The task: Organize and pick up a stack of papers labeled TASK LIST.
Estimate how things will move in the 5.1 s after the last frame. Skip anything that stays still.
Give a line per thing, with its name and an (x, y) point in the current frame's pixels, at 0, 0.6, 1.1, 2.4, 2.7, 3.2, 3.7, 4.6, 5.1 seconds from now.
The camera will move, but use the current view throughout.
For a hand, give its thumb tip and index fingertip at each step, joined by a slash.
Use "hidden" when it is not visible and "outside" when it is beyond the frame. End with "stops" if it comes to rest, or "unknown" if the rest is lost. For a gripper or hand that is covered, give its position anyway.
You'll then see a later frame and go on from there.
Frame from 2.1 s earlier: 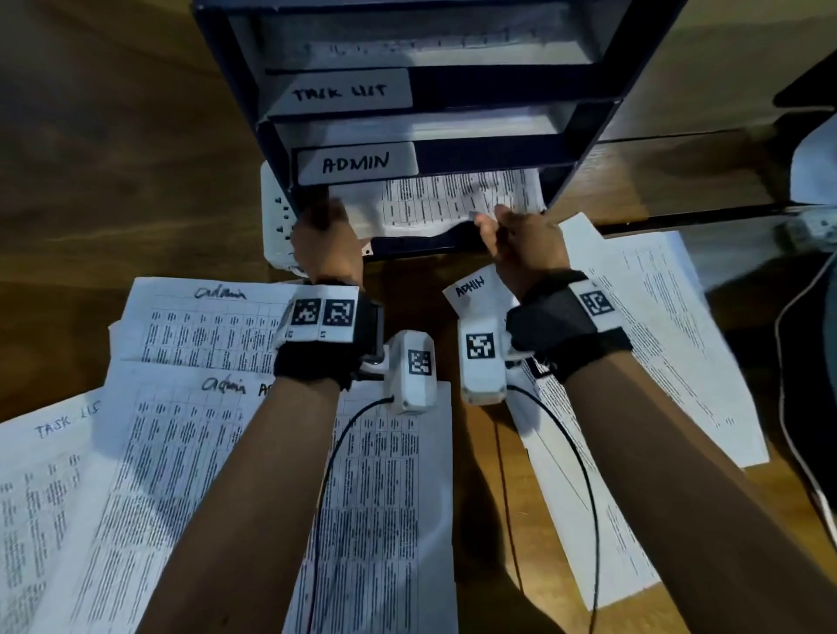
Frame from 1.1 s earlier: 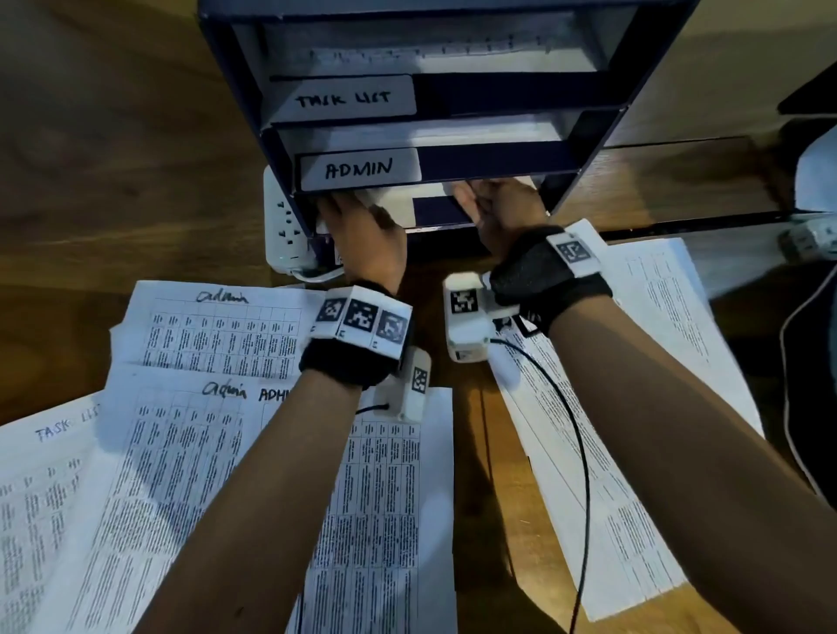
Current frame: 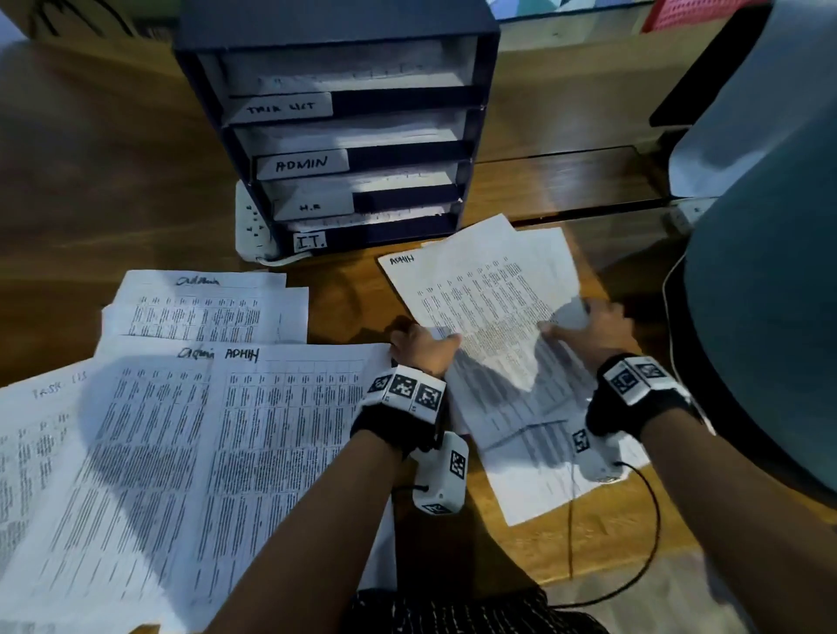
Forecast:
TASK LIST paper stack with black headings: (523, 366) (424, 364) (393, 402) (439, 459) (366, 430) (333, 401) (211, 184) (390, 440) (362, 276)
left hand: (454, 335)/(420, 335) (331, 331)/(334, 339) (323, 366)/(319, 389) (339, 406)/(320, 410) (316, 406)/(307, 391) (291, 388)/(277, 401) (30, 223)/(52, 252) (284, 405)/(278, 408) (245, 328)/(228, 336)
right hand: (540, 329)/(584, 308) (473, 327)/(483, 316) (448, 352)/(454, 345) (504, 382)/(505, 365) (514, 377)/(512, 360) (507, 387)/(507, 371) (492, 377)/(489, 376) (427, 420)/(426, 400) (421, 327)/(433, 291)

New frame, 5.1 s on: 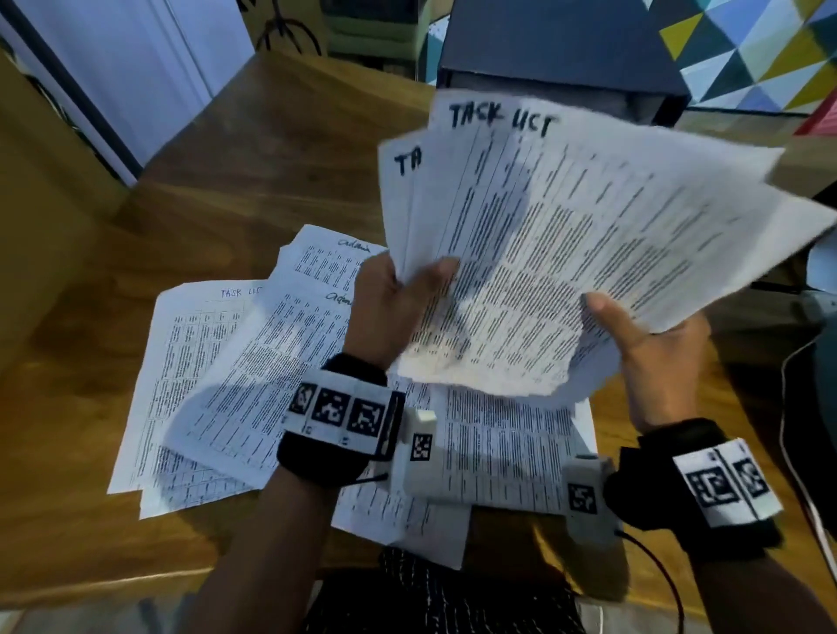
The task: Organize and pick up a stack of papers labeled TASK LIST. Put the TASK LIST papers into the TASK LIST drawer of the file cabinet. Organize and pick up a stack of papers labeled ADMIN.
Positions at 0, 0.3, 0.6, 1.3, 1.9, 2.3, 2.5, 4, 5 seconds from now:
TASK LIST paper stack with black headings: (549, 248) (537, 321) (525, 280) (552, 152) (536, 106) stops
ADMIN paper stack: (281, 379) (281, 379) (281, 379) (281, 379) (281, 379) (281, 379) (438, 386) (315, 394) (318, 319)
left hand: (458, 260)/(452, 259) (477, 315)/(457, 294) (456, 256)/(451, 257) (494, 128)/(478, 151) (479, 106)/(496, 100) (438, 162)/(453, 154) (379, 281)/(363, 276) (249, 349)/(255, 347) (271, 331)/(278, 337)
right hand: (585, 300)/(615, 268) (570, 333)/(598, 298) (590, 282)/(599, 263) (635, 200)/(627, 187) (595, 121)/(598, 108) (587, 197)/(583, 178) (557, 327)/(567, 327) (382, 396)/(395, 389) (424, 334)/(436, 328)

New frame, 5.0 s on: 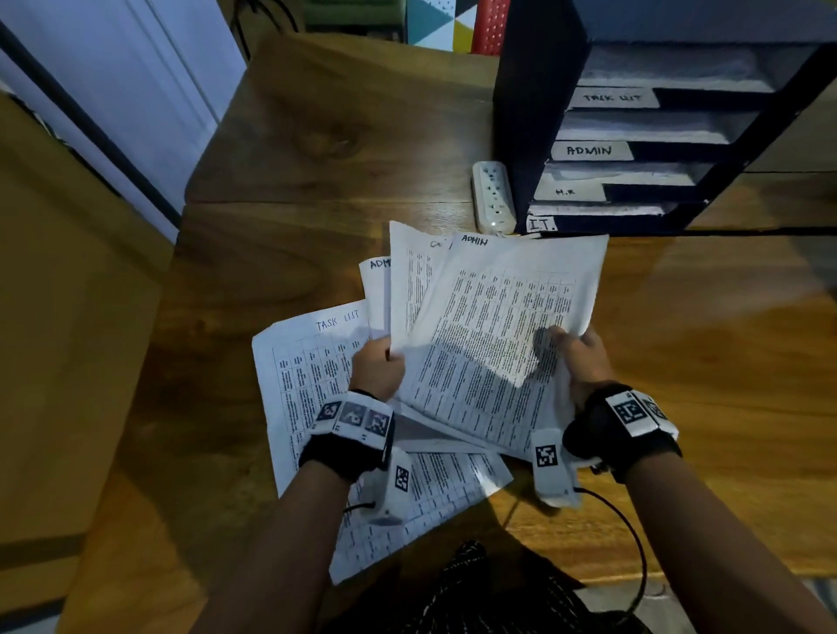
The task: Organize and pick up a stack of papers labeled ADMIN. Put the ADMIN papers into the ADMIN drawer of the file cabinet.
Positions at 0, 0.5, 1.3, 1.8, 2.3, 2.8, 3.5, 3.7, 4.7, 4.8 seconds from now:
ADMIN paper stack: (490, 342) (532, 357) (552, 393) (492, 395) (530, 394) (693, 207) (693, 309) (662, 293) (688, 191) (677, 172)
TASK LIST paper stack with blue headings: (320, 412) (320, 412) (392, 368) (348, 396) (401, 386) (421, 364) stops
left hand: (393, 352)/(400, 358) (460, 349)/(457, 341) (356, 333)/(366, 337) (333, 378)/(259, 405) (378, 367)/(361, 362) (575, 244)/(552, 223) (626, 265)/(593, 243) (595, 300)/(582, 279) (612, 158)/(585, 168) (601, 167)/(582, 173)
right hand: (552, 333)/(556, 324) (565, 361)/(578, 356) (595, 413)/(605, 408) (538, 400)/(538, 397) (587, 404)/(589, 399) (726, 288)/(752, 249) (732, 296)/(780, 274) (679, 317)/(699, 301) (774, 227)/(756, 219) (751, 206)/(737, 198)

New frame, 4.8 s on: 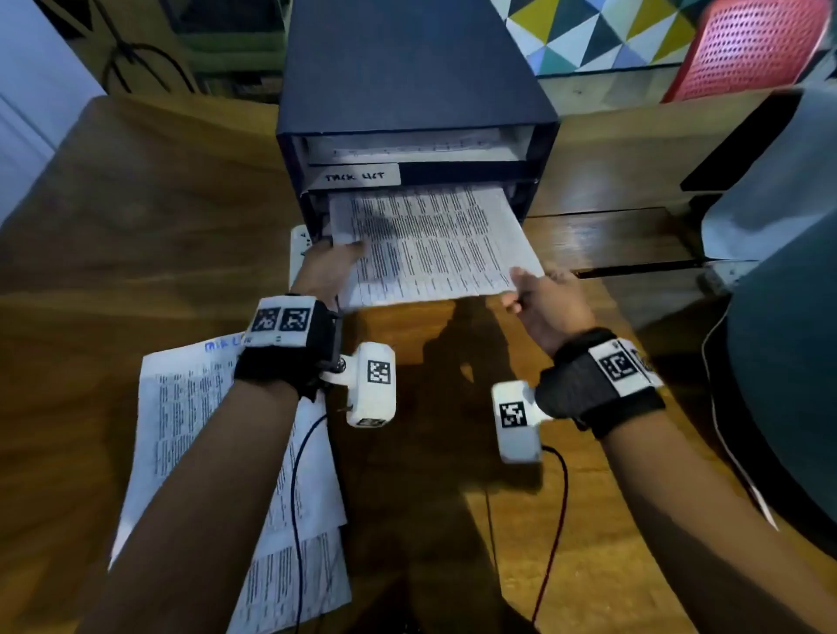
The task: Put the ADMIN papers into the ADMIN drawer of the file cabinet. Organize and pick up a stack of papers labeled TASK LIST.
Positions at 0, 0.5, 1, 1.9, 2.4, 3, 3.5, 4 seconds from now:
ADMIN paper stack: (429, 246) (415, 199) (399, 199) (406, 199) stops
TASK LIST paper stack with blue headings: (216, 457) (216, 457) (216, 457) (254, 463) (301, 448) (336, 477) (370, 478) (374, 471)
left hand: (364, 242)/(360, 245) (356, 222)/(360, 212) (358, 210)/(359, 195) (166, 472)/(123, 476) (223, 481)/(226, 497) (220, 473)/(219, 485) (190, 459)/(207, 465) (214, 458)/(222, 464)
right hand: (510, 272)/(503, 263) (483, 206)/(487, 194) (440, 211)/(437, 204) (329, 433)/(329, 433) (375, 418)/(373, 443) (391, 500)/(394, 495) (441, 506)/(451, 496) (458, 506)/(467, 481)

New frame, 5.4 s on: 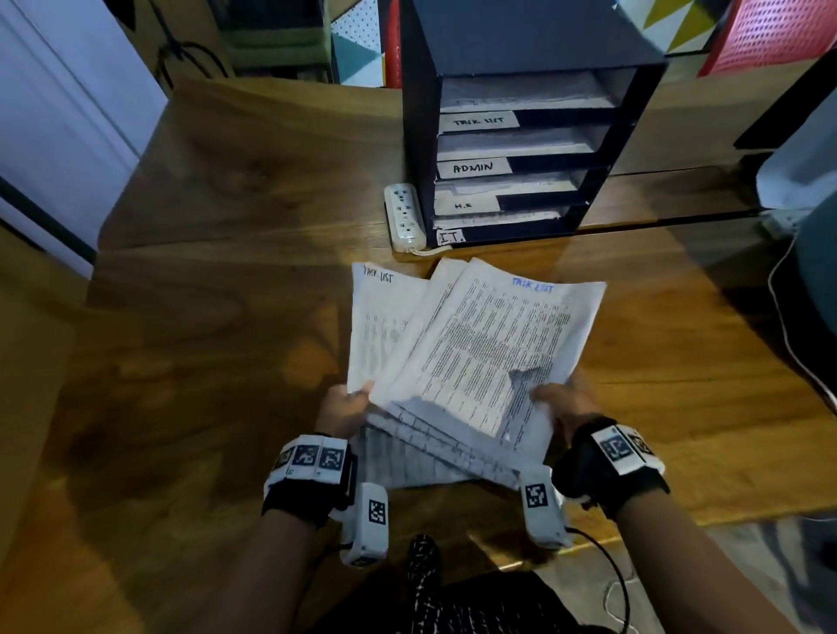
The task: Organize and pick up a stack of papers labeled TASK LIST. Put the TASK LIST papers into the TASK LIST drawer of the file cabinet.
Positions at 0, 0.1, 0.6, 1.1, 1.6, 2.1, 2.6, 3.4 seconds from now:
TASK LIST paper stack with blue headings: (477, 366) (468, 365) (433, 349) (437, 341) (515, 289) (536, 268) (557, 189) (543, 95)
left hand: (369, 386)/(368, 395) (334, 343)/(328, 364) (370, 334)/(356, 340) (392, 343)/(347, 333) (466, 272)/(439, 251) (477, 240)/(456, 254) (494, 167)/(471, 184) (482, 119)/(484, 111)
right hand: (532, 394)/(538, 371) (539, 398)/(550, 373) (507, 381)/(527, 369) (498, 358)/(495, 349) (569, 282)/(597, 243) (610, 230)/(611, 215) (648, 223)/(627, 214) (595, 111)/(613, 90)

